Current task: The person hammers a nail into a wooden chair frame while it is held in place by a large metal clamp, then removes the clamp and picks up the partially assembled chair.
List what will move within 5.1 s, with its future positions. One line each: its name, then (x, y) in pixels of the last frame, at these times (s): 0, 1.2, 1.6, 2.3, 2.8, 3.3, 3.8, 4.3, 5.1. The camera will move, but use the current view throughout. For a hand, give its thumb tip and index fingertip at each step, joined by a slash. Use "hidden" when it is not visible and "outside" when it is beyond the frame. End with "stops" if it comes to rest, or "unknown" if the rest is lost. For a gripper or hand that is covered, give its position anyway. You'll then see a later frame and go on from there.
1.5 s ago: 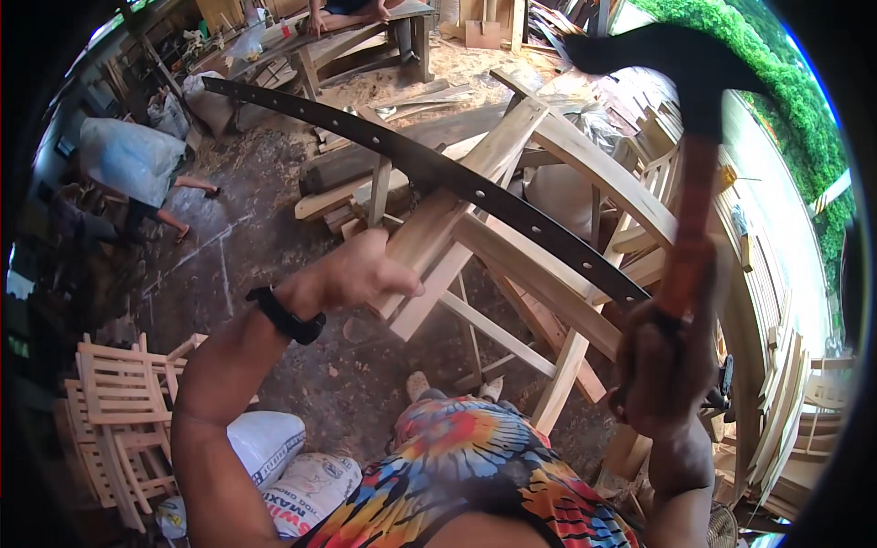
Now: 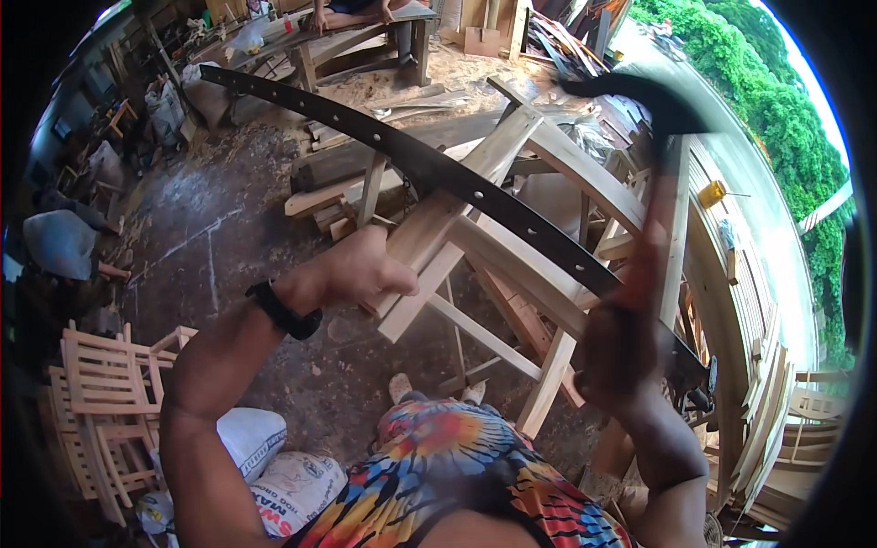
claw hammer with orange handle: (655, 226) (768, 372) (729, 378) (750, 322) (740, 315) stops
long metal bar clamp: (480, 195) (480, 195) (480, 195) (480, 195) (534, 312) (528, 300) (541, 303) (576, 284) (598, 279)
partly assembled wooden chair frame: (528, 260) (560, 227) stops
left hand: (410, 287)/(397, 263) (584, 319)/(580, 265) (671, 362)/(690, 319) (700, 352)/(680, 319) (686, 365)/(674, 357) (674, 348)/(666, 349) (681, 357)/(675, 345) (684, 339)/(673, 342) (701, 324)/(690, 331)
right hand: (598, 323)/(603, 250) (745, 403)/(753, 385) (733, 375)/(724, 370) (740, 317)/(741, 318) (702, 321)/(704, 312) (646, 420)/(638, 421) (655, 407)/(646, 407) (694, 357)/(690, 346) (693, 369)/(695, 347)

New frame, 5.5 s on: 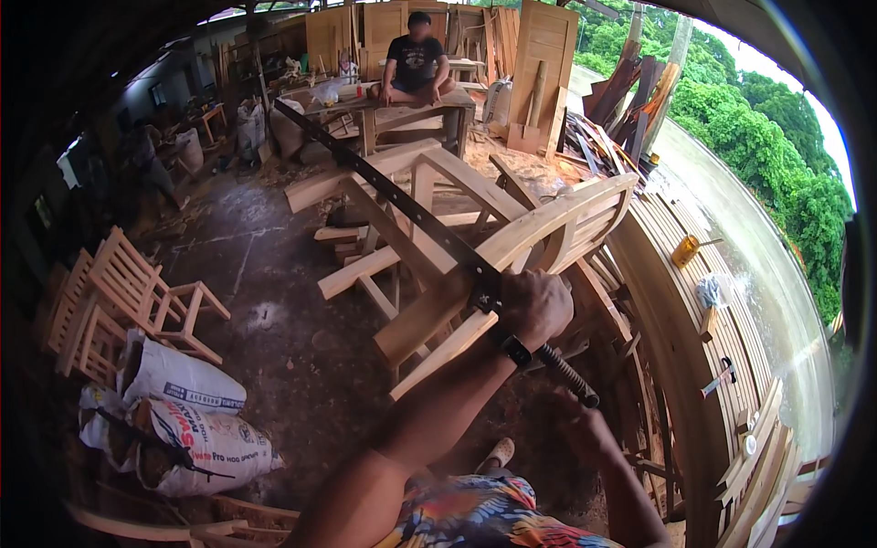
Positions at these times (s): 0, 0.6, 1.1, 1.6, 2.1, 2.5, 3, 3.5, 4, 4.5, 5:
long metal bar clamp: (438, 233) (445, 249) (442, 247) (439, 237) (430, 233) (437, 240) (442, 231) (451, 225) (428, 202) (459, 202) (592, 203)
left hand: (557, 284)/(547, 301) (544, 294)/(535, 301) (545, 299)/(537, 299) (548, 304)/(537, 294) (552, 302)/(541, 298) (558, 298)/(544, 279) (675, 333)/(675, 289) (412, 176)/(395, 152) (344, 181)/(364, 189) (369, 179)/(373, 186) (452, 139)/(458, 146)
right hand: (567, 422)/(564, 393) (603, 412)/(598, 370) (608, 405)/(603, 369) (589, 426)/(588, 387) (612, 439)/(599, 406) (613, 422)/(611, 411) (570, 390)/(567, 363) (549, 401)/(546, 368) (554, 427)/(560, 411) (539, 417)/(545, 400) (572, 436)/(574, 422)

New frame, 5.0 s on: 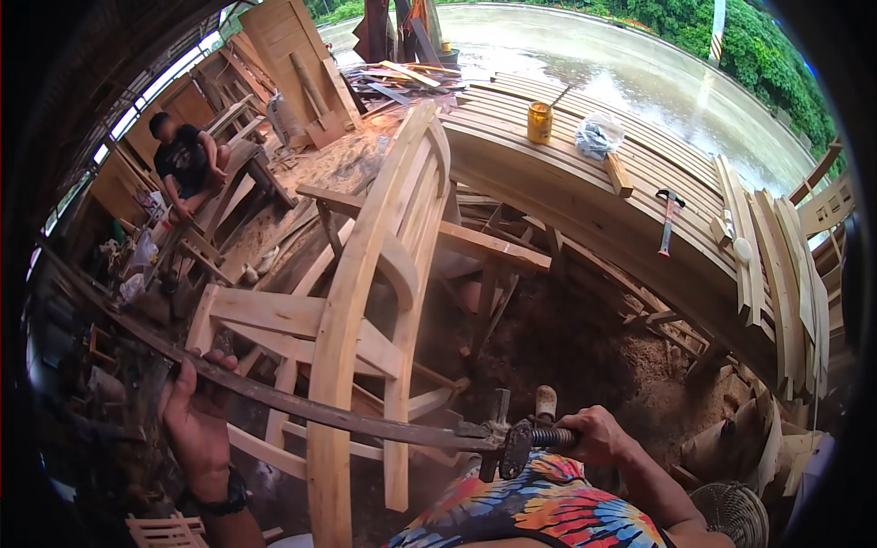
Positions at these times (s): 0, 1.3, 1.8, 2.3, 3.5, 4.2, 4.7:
long metal bar clamp: (315, 412) (684, 248) (689, 259) (687, 253) (682, 204) stops
partly assembled wooden chair frame: (336, 322) (336, 322) (336, 322) (336, 322) (336, 322) (360, 338) (405, 360)
left hand: (183, 363)/(198, 349) (690, 238)/(688, 242) (684, 243)/(686, 245) (695, 233)/(689, 227) (184, 438)/(200, 452) (225, 419)/(230, 423) (338, 478)/(316, 481)
right hand: (560, 450)/(553, 435) (643, 417)/(644, 423) (648, 384)/(649, 390) (641, 377)/(643, 382) (344, 222)/(334, 202) (352, 257)/(363, 248) (352, 227)/(337, 246)

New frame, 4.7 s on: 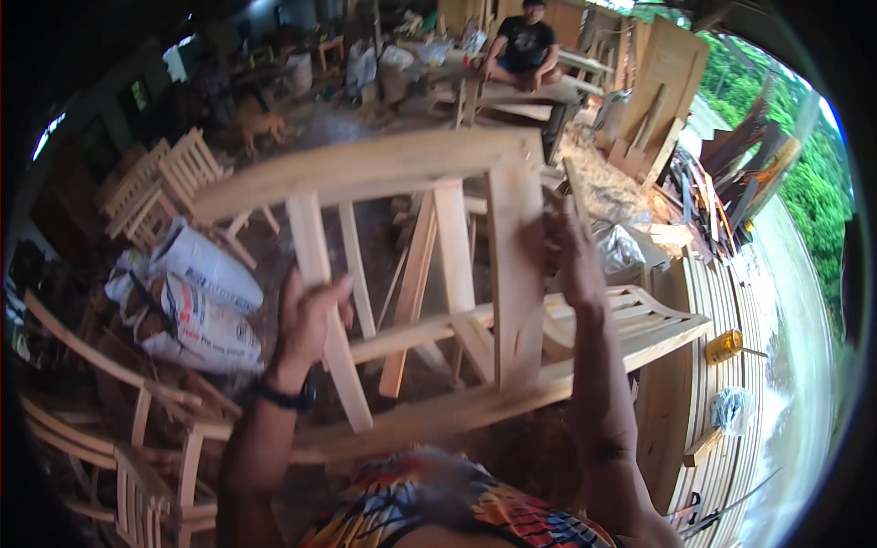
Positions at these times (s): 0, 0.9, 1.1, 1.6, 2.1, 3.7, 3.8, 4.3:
partly assembled wooden chair frame: (473, 308) (496, 320) (476, 304) (486, 233) (493, 171) (506, 221) (509, 231) (472, 293)
left hand: (345, 279)/(332, 263) (346, 372)/(344, 383) (321, 318)/(322, 335) (305, 197)/(308, 214) (362, 162)/(361, 176) (364, 276)/(360, 269) (351, 340)/(352, 340) (209, 311)/(204, 309)
right hand: (570, 203)/(546, 202) (595, 272)/(565, 290) (543, 231)/(540, 210) (484, 124)/(503, 144) (501, 110)/(507, 120) (465, 236)/(513, 220) (455, 282)/(515, 251) (443, 405)/(462, 377)

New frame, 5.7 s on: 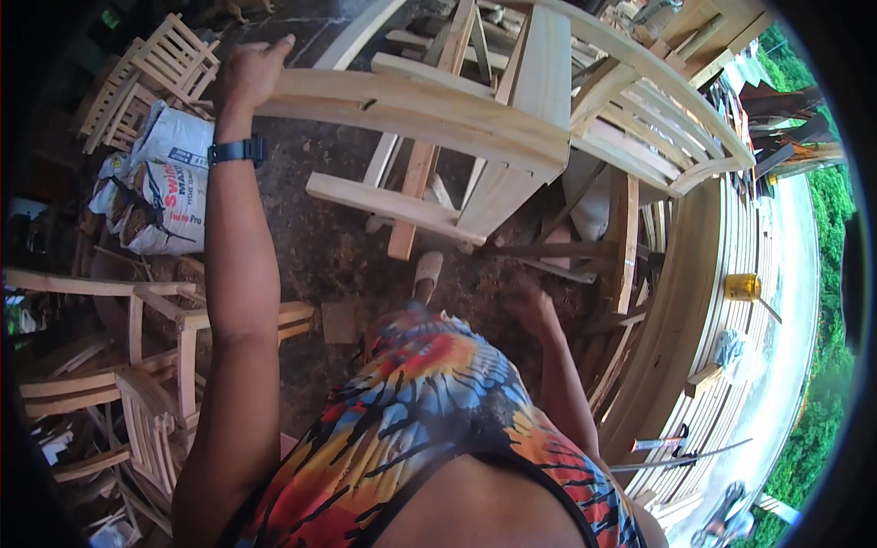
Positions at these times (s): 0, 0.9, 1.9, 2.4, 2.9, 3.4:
partly assembled wooden chair frame: (514, 123) (515, 94) (533, 99) stops
left hand: (294, 33)/(273, 56) (308, 52)/(286, 77) (302, 41)/(335, 27) (320, 33)/(353, 9) (561, 354)/(604, 304) (641, 451)/(646, 442)
right hand: (508, 305)/(517, 286) (509, 346)/(511, 345) (458, 369)/(461, 373) (487, 388)/(486, 390) (462, 412)/(461, 411) (463, 450)/(465, 450)

